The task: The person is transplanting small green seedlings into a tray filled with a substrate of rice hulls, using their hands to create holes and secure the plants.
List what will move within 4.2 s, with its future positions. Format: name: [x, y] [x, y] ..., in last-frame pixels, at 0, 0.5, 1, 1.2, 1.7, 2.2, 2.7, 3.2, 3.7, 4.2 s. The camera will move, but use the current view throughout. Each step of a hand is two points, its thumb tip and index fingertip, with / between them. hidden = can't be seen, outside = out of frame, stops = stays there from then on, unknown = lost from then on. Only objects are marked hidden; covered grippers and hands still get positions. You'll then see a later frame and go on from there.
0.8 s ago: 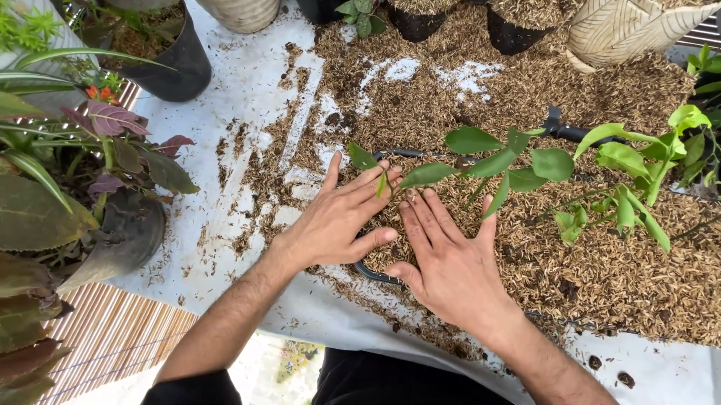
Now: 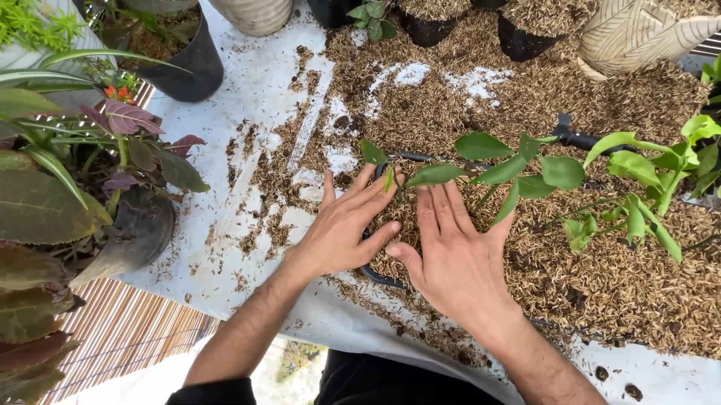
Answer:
left hand: [395, 224]/[398, 177] [391, 232]/[403, 207] [390, 229]/[397, 205] [392, 229]/[401, 214] [413, 173]/[452, 171] [404, 187]/[441, 182] [386, 220]/[412, 196] [449, 273]/[453, 225] [433, 271]/[439, 229] [429, 281]/[424, 229]
right hand: [390, 246]/[419, 192] [393, 240]/[415, 192] [395, 277]/[417, 221] [391, 281]/[411, 227] [421, 304]/[445, 242] [430, 299]/[454, 237] [387, 314]/[404, 242] [463, 312]/[497, 248] [540, 315]/[569, 263] outside

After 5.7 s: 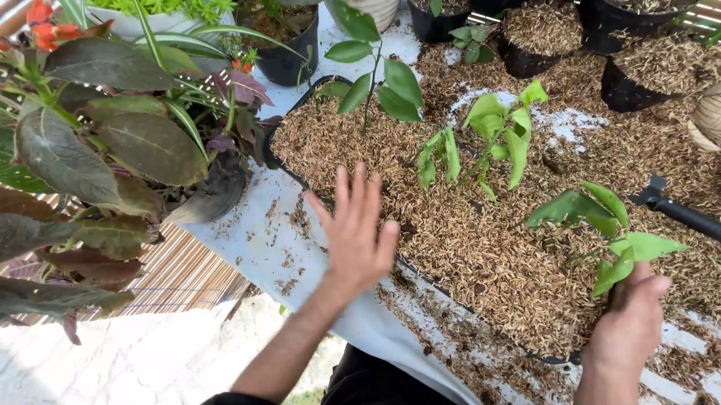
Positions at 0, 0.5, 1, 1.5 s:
black rectangular tray of rice hulls with green seedlings: [442, 214] [444, 203] [433, 177] [415, 164]
left hand: [392, 219]/[368, 173] [475, 256]/[456, 193] [412, 189]/[414, 136] [389, 234]/[385, 180]
right hand: [651, 296]/[627, 266] [663, 258]/[610, 239] [551, 270]/[530, 252] [507, 251]/[493, 233]

